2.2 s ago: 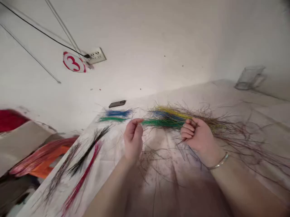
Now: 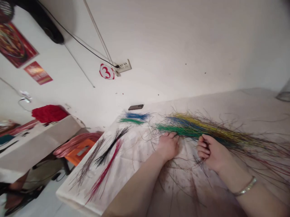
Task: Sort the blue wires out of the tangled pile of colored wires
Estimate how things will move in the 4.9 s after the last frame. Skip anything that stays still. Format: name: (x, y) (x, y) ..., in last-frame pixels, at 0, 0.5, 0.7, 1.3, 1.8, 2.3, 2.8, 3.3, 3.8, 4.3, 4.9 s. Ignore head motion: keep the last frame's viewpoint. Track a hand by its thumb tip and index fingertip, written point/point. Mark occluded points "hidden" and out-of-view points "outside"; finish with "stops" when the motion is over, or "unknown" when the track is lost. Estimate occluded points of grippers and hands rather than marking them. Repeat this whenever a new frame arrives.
left hand: (179, 143)/(180, 137) (179, 141)/(182, 138) (178, 139)/(181, 140) (169, 135)/(170, 135) (171, 140)/(173, 139) (170, 143)/(172, 142) (173, 139)/(173, 141) (185, 146)/(186, 147) (192, 155)/(191, 157) (179, 141)/(179, 145) (165, 139)/(167, 141)
right hand: (199, 136)/(203, 141) (197, 138)/(201, 143) (196, 137)/(200, 142) (195, 138)/(198, 142) (194, 138)/(197, 143) (194, 138)/(197, 143) (194, 138)/(196, 143) (193, 133)/(185, 138) (197, 133)/(192, 136) (202, 129)/(203, 133) (197, 133)/(199, 139)

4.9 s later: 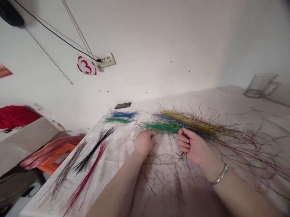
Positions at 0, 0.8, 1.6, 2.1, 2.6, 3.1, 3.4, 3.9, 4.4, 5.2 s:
left hand: (152, 137)/(154, 139) (167, 143)/(166, 145) (169, 144)/(168, 137) (165, 137)/(164, 128) (165, 143)/(168, 136) (166, 143)/(167, 135) (169, 145)/(169, 136) (167, 141)/(167, 133) (161, 134)/(166, 130) (148, 129)/(151, 126)

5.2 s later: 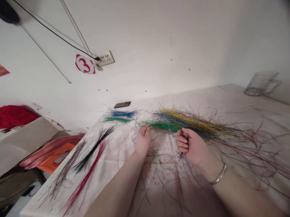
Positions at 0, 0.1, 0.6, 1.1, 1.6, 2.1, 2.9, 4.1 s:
left hand: (148, 128)/(151, 125) (148, 128)/(149, 124) (158, 136)/(163, 132) (161, 139)/(163, 133) (162, 140)/(163, 139) (160, 138)/(162, 136) (157, 130)/(161, 132) (175, 145)/(173, 151)

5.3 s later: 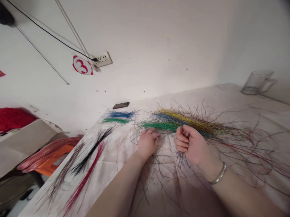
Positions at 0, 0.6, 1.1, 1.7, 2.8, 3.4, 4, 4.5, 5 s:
small bunch of thin dark wires: (186, 138) (185, 139) (185, 139) (185, 139) (184, 139) (184, 139) (186, 137) (189, 137) (183, 143)
left hand: (157, 138)/(161, 136) (164, 141)/(167, 135) (169, 143)/(169, 135) (167, 140)/(167, 134) (149, 129)/(151, 122) (162, 143)/(163, 128) (179, 156)/(188, 152) (165, 142)/(171, 134) (156, 130)/(161, 132)
right hand: (182, 127)/(182, 134) (181, 128)/(181, 134) (181, 128)/(181, 134) (181, 128)/(182, 134) (180, 129)/(181, 134) (183, 124)/(177, 132) (184, 123)/(182, 129) (186, 125)/(179, 129) (177, 136)/(171, 134)

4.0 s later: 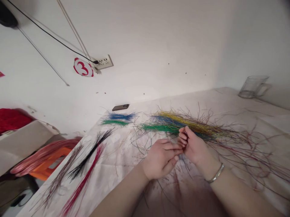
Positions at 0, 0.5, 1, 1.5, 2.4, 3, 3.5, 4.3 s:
small bunch of thin dark wires: (186, 139) (189, 139) (183, 146) (179, 149) (184, 145) (190, 138) (189, 138) (186, 139)
left hand: (179, 159)/(188, 155) (165, 145)/(171, 137) (157, 133)/(161, 135) (163, 138)/(168, 137) (139, 125)/(139, 129) (137, 127)/(139, 127) (155, 135)/(157, 133) (160, 138)/(160, 142)
right hand: (184, 125)/(182, 132) (186, 128)/(179, 132) (177, 138)/(171, 136) (171, 142)/(167, 145) (175, 134)/(176, 140) (187, 128)/(191, 134) (186, 129)/(189, 137) (183, 129)/(185, 136)

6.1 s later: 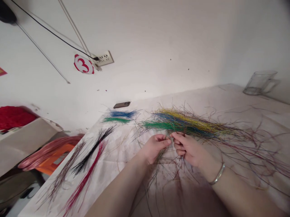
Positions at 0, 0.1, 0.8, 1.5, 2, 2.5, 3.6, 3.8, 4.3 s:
small bunch of thin dark wires: (183, 144) (183, 145) (185, 145) (188, 137) (187, 136) (191, 135) (188, 138) stops
left hand: (172, 141)/(168, 144) (174, 143)/(169, 145) (160, 131)/(161, 137) (175, 144)/(175, 147) (171, 140)/(170, 147) (168, 139)/(171, 138) (167, 136)/(170, 129) (155, 131)/(158, 123) (147, 136)/(139, 121)
right hand: (172, 133)/(175, 138) (171, 135)/(176, 139) (176, 140)/(182, 143) (183, 125)/(188, 131) (184, 124)/(181, 125) (188, 123)/(190, 130) (184, 129)/(187, 133) (183, 130)/(186, 133) (182, 130)/(185, 134)

